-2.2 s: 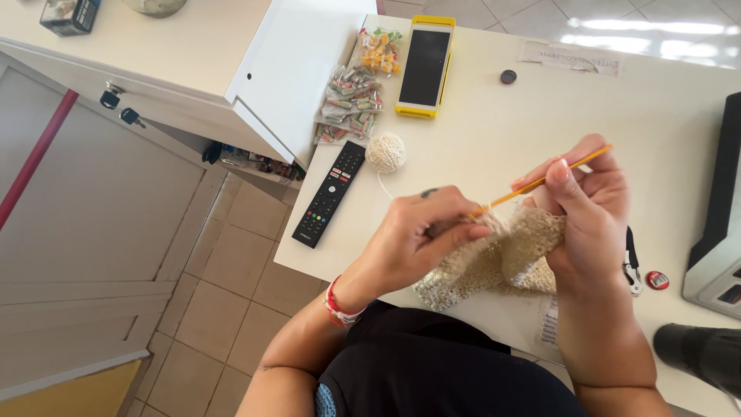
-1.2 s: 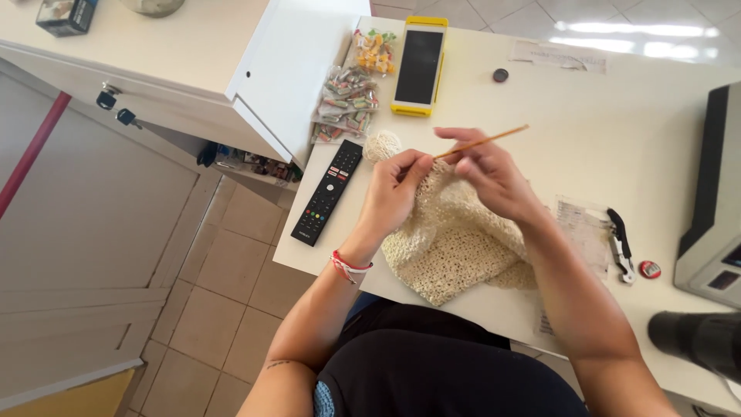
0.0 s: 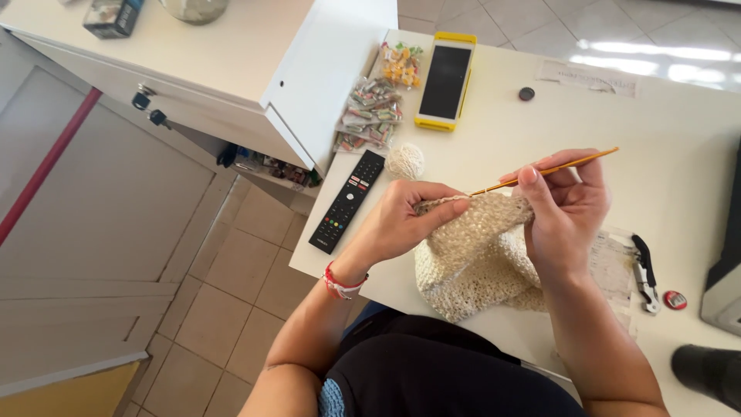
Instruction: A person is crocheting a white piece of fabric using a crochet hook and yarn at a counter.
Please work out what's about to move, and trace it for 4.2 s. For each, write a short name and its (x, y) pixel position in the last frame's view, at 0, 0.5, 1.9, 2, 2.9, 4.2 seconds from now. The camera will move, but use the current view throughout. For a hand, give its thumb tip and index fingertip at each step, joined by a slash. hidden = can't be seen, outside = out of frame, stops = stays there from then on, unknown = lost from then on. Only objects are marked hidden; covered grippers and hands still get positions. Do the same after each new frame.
orange crochet hook: (544, 171) (558, 202) (560, 210) (567, 208) (583, 169) (539, 225)
cream crocheted fabric: (477, 255) (476, 260) (486, 244) (486, 242) (513, 254) (495, 262)
left hand: (467, 209)/(472, 207) (468, 210)/(472, 203) (483, 181)/(483, 167) (486, 179)/(485, 161) (504, 215)/(508, 226) (498, 204)/(491, 195)
right hand: (525, 167)/(544, 169) (533, 192)/(559, 197) (532, 200)/(556, 207) (544, 198)/(573, 209) (581, 169)/(584, 165) (517, 212)/(532, 221)

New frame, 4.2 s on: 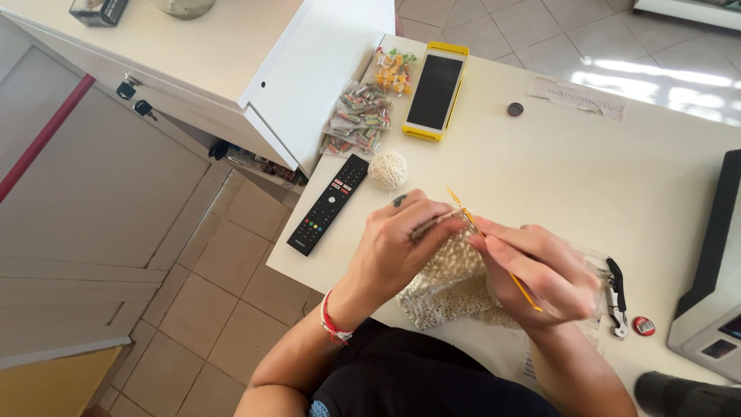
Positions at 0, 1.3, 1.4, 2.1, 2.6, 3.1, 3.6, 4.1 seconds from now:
orange crochet hook: (496, 250) (544, 252) (562, 246) (566, 205) (538, 206) (552, 232) (500, 245) (559, 210)
cream crocheted fabric: (452, 284) (508, 300) (507, 294) (488, 293) (470, 274) (466, 271) (447, 269) (474, 272)
left hand: (460, 225)/(454, 216) (512, 249)/(530, 223) (509, 257)/(524, 233) (480, 258)/(491, 261) (462, 229)/(462, 220) (452, 220)/(455, 218) (453, 219)/(449, 215) (460, 226)/(475, 225)
right hand: (475, 236)/(488, 246) (530, 260)/(566, 269) (557, 246)/(585, 253) (579, 194)/(582, 185) (547, 194)/(559, 210) (545, 220)/(570, 230) (489, 230)/(504, 252) (576, 204)/(582, 210)

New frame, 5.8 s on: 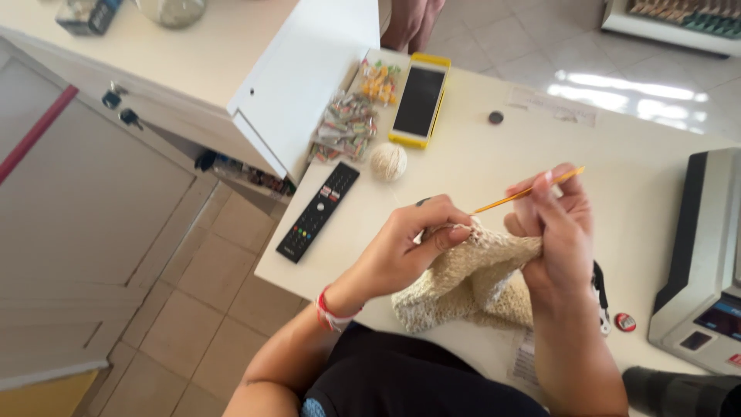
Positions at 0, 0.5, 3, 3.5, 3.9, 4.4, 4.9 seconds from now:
orange crochet hook: (528, 191) (513, 202) (494, 343) (486, 333) (476, 319) (484, 285) (473, 216)
cream crocheted fabric: (465, 280) (467, 278) (447, 323) (438, 324) (436, 324) (434, 323) (415, 303)
white yarn ball: (388, 161) (388, 161) (388, 161) (382, 169) stops
left hand: (466, 232)/(478, 230) (458, 221)/(460, 221) (416, 350)/(436, 331) (414, 339)/(433, 322) (409, 325)/(420, 321) (416, 296)/(425, 294) (404, 234)/(417, 237)
right hand: (544, 177)/(546, 185) (522, 193)/(534, 199) unknown

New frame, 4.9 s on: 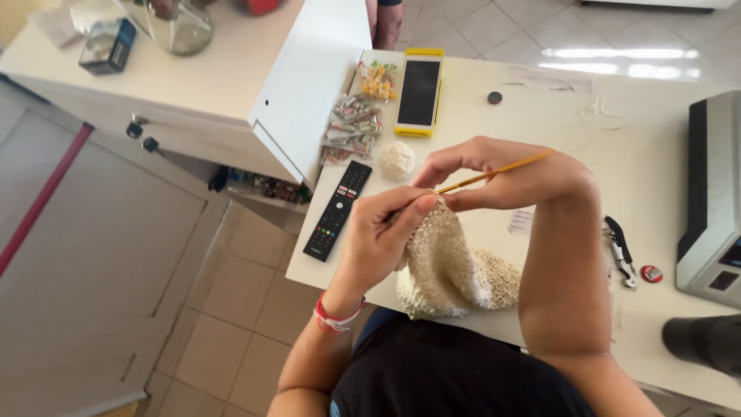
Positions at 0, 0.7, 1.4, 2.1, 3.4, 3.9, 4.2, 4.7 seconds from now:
orange crochet hook: (492, 173) (413, 128) (499, 174) (480, 156) (511, 167) (510, 167) (483, 196) (529, 151)
cream crocheted fabric: (449, 264) (474, 233) (475, 252) (460, 237) (465, 240) (465, 241) (459, 247) (474, 247)
left hand: (430, 199)/(442, 203) (375, 166)/(385, 168) (456, 195)/(464, 198) (435, 190)/(432, 185) (447, 190)/(452, 193) (449, 182)/(448, 174) (453, 184)/(451, 176) (463, 204)/(471, 203)
right hand: (441, 206)/(415, 197) (574, 190)/(574, 202) (486, 227)/(467, 174) (463, 156)/(463, 153) (492, 166)/(510, 167) (502, 162)/(518, 163) (457, 193)/(479, 201) (535, 143)/(533, 140)

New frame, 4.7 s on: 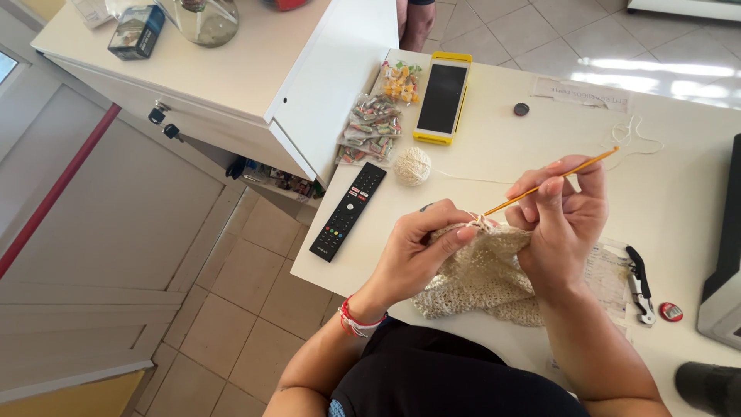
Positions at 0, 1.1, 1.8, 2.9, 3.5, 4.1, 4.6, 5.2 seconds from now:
orange crochet hook: (550, 182) (551, 221) (525, 215) (510, 237) (558, 190) (567, 184) (532, 182) (539, 183)
cream crocheted fabric: (480, 276) (475, 270) (480, 273) (483, 282) (494, 273) (494, 285) (492, 278) (490, 277)
left hand: (474, 230)/(482, 230) (465, 213)/(458, 208) (471, 216)/(475, 212) (479, 206)/(475, 201) (489, 225)/(493, 217) (477, 224)/(489, 231) (476, 214)/(489, 221) (482, 208)/(484, 210)
right hand: (557, 175)/(555, 170) (542, 216)/(561, 217) (516, 211)/(527, 219) (488, 225)/(499, 238) (570, 184)/(572, 182) (576, 172)/(575, 175) (548, 162)/(548, 170) (541, 173)/(549, 184)

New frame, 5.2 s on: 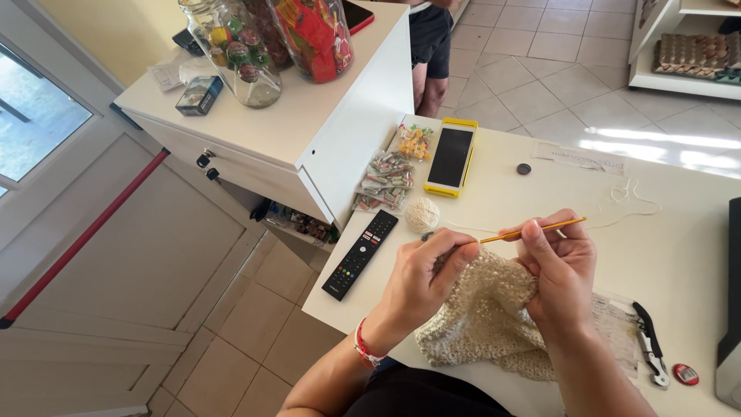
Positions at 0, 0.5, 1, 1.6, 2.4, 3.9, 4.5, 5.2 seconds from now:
orange crochet hook: (530, 232) (505, 229) (515, 236) (503, 235) (515, 255) (535, 241) (530, 220) (530, 252)
cream crocheted fabric: (486, 315) (484, 311) (478, 321) (469, 314) (462, 306) (480, 311) (480, 309) (472, 305)
left hand: (476, 249)/(478, 251) (444, 244)/(452, 242) (458, 241)/(464, 253) (456, 261)/(453, 249) (447, 247)/(450, 246) (472, 272)/(480, 265) (466, 266)/(467, 269) (454, 259)/(454, 258)
right hand: (532, 223)/(540, 233) (495, 299)/(521, 300) (474, 273)/(459, 223) (477, 236)/(484, 230) (478, 247)/(501, 253) (520, 243)/(536, 238) (529, 215)/(534, 209) (518, 246)/(537, 251)

